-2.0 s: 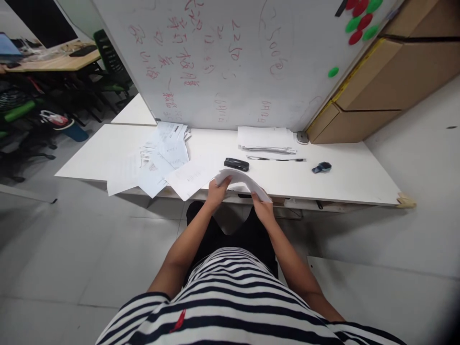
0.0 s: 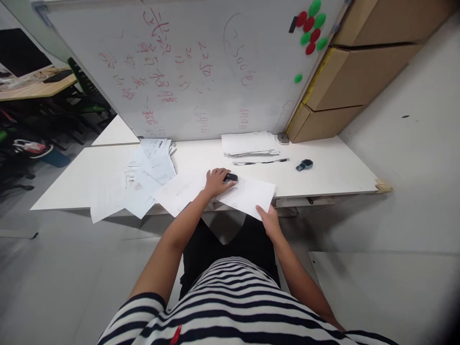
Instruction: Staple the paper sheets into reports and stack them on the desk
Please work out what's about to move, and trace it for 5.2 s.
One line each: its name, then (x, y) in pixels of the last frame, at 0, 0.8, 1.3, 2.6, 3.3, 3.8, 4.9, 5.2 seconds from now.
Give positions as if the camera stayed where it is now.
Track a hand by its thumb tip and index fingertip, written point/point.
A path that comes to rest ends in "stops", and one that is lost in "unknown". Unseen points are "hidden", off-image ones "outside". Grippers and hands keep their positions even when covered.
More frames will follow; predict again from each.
black stapler: (228, 177) (224, 175) (230, 176) (224, 175) (224, 174) (223, 170) (219, 171) (219, 171)
set of white paper sheets: (247, 196) (251, 191) (250, 191) (265, 189) (258, 166) (245, 139) (248, 143) (248, 143)
left hand: (234, 182)/(232, 173) (237, 166)/(235, 163) (229, 161)/(226, 154) (227, 178)/(227, 171) (227, 180)/(226, 170) (226, 176)/(224, 167) (224, 173)/(213, 164) (224, 172)/(212, 162)
right hand: (257, 205)/(258, 201) (263, 201)/(264, 202) (265, 199)/(264, 199) (290, 197)/(289, 194) (277, 174)/(276, 174) (257, 138)/(262, 136) (250, 173)/(252, 169) (250, 172)/(251, 167)

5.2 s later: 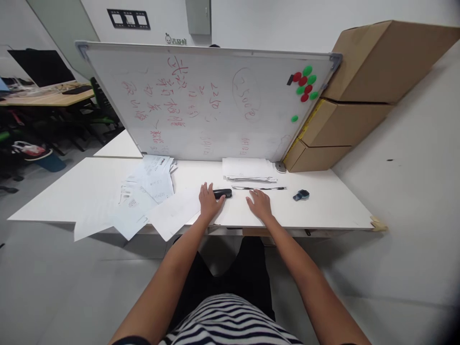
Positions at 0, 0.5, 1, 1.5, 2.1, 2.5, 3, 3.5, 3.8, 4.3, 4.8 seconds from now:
set of white paper sheets: (172, 216) (172, 215) (178, 214) (221, 224) (225, 236) (221, 239) (222, 225) (220, 203) (223, 207) (222, 205) (230, 215)
left hand: (224, 194)/(213, 183) (197, 225)/(194, 212) (183, 215)/(185, 211) (212, 233)/(210, 233) (205, 237)/(203, 229) (199, 239)/(200, 232) (200, 226)/(201, 221) (204, 214)/(205, 210) (203, 214)/(204, 209) (204, 214)/(203, 215) (207, 217)/(206, 218)
right hand: (249, 197)/(250, 191) (252, 197)/(252, 194) (253, 197)/(252, 194) (242, 226)/(231, 226) (238, 246)/(234, 253) (236, 251)/(231, 251) (241, 226)/(239, 226) (241, 210)/(240, 210) (240, 212)/(239, 214) (241, 215)/(239, 214) (248, 227)/(247, 227)

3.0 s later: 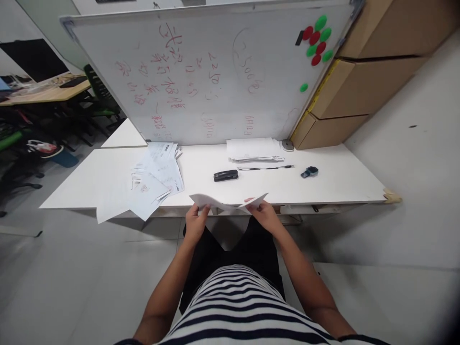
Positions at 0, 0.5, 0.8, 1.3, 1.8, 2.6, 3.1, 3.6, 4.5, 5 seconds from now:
black stapler: (226, 175) (226, 175) (226, 175) (226, 175) (226, 175) (230, 179) (232, 182) (235, 183) stops
set of white paper sheets: (229, 204) (226, 183) (229, 187) (228, 186) (237, 194) (259, 204) (271, 199) (257, 200) stops
left hand: (208, 206)/(208, 202) (211, 195)/(211, 192) (210, 195)/(211, 191) (211, 196)/(211, 198) (214, 198)/(214, 200) (228, 182)/(226, 178) (230, 183)/(229, 180) (232, 186)/(232, 181) (246, 174)/(242, 170) (247, 175)/(245, 172)
right hand: (248, 204)/(246, 205) (247, 190)/(246, 190) (246, 192)/(246, 194) (247, 194)/(245, 194) (255, 205)/(254, 206) (280, 219)/(276, 218) (290, 212)/(287, 211) (278, 208)/(275, 209) (277, 212)/(272, 212) (276, 213)/(272, 213)

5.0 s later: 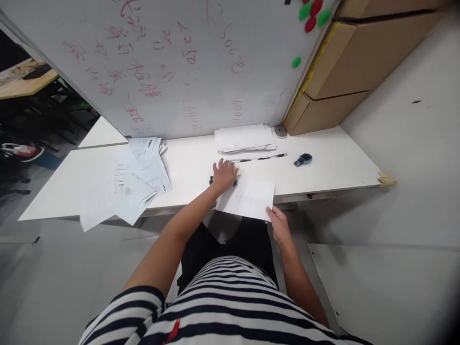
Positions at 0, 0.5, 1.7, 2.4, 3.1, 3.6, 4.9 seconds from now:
black stapler: (223, 181) (224, 180) (210, 174) (209, 174) (209, 176) (206, 176) (203, 179)
set of white paper sheets: (247, 198) (244, 202) (239, 199) (248, 181) (241, 139) stops
set of pale blue sheets with red stamp: (134, 199) (134, 199) (134, 199) (134, 199) (134, 199) (134, 199) (135, 189)
left hand: (236, 168)/(234, 164) (221, 172)/(218, 162) (207, 179)/(205, 178) (212, 178)/(207, 176) (217, 180)/(212, 175) (216, 179)/(211, 175) (154, 183)/(142, 179)
right hand: (266, 206)/(262, 206) (264, 210)/(261, 211) (266, 206)/(262, 203) (270, 191)/(266, 189) (256, 135)/(261, 131) (250, 152)/(254, 144) (243, 173)/(244, 165)

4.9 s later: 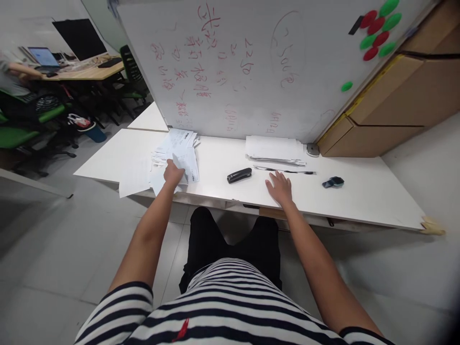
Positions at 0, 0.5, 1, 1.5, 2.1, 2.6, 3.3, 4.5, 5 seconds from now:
black stapler: (239, 175) (239, 175) (239, 175) (239, 175) (239, 175) (239, 175) (239, 175) (243, 185) (241, 185)
set of pale blue sheets with red stamp: (168, 172) (221, 169) (238, 195) (240, 197) (242, 198) (249, 189) (246, 186) (276, 209) (266, 205)
left hand: (186, 170)/(176, 164) (211, 185)/(209, 174) (219, 188)/(221, 186) (219, 189)/(219, 189) (213, 188)/(214, 197) (219, 187)/(220, 188) (230, 186)/(229, 182) (244, 188)/(243, 182) (243, 190)/(243, 182)
right hand: (268, 181)/(270, 174) (272, 180)/(269, 174) (262, 203)/(261, 205) (266, 204)/(265, 209) (268, 204)/(266, 209) (269, 202)/(267, 200) (257, 194)/(256, 193) (287, 223)/(288, 224) (278, 218)/(278, 217)

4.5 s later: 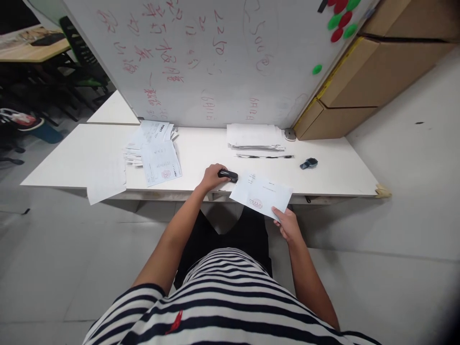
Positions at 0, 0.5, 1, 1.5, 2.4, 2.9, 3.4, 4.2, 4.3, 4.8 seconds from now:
black stapler: (227, 175) (226, 175) (228, 176) (224, 173) (227, 176) (228, 175) (222, 174) (221, 164) (224, 166) (225, 169)
set of pale blue sheets with red stamp: (261, 195) (251, 192) (249, 192) (252, 192) (249, 193) (278, 184) (261, 189) (250, 143) (247, 138) (253, 135)
left hand: (228, 179)/(227, 172) (228, 180)/(227, 173) (235, 162)/(232, 164) (246, 166)/(241, 161) (230, 169)/(229, 169) (229, 175)/(225, 173) (226, 175)/(225, 173) (221, 170)/(219, 162) (223, 171)/(220, 164) (225, 172)/(221, 165)
right hand: (272, 206)/(272, 207) (263, 203)/(263, 202) (260, 200)/(260, 200) (262, 200)/(261, 199) (261, 201)/(263, 196) (295, 198)/(297, 191) (280, 200)/(278, 195) (264, 146)/(264, 149) (261, 138)/(261, 141) (269, 145)/(281, 136)

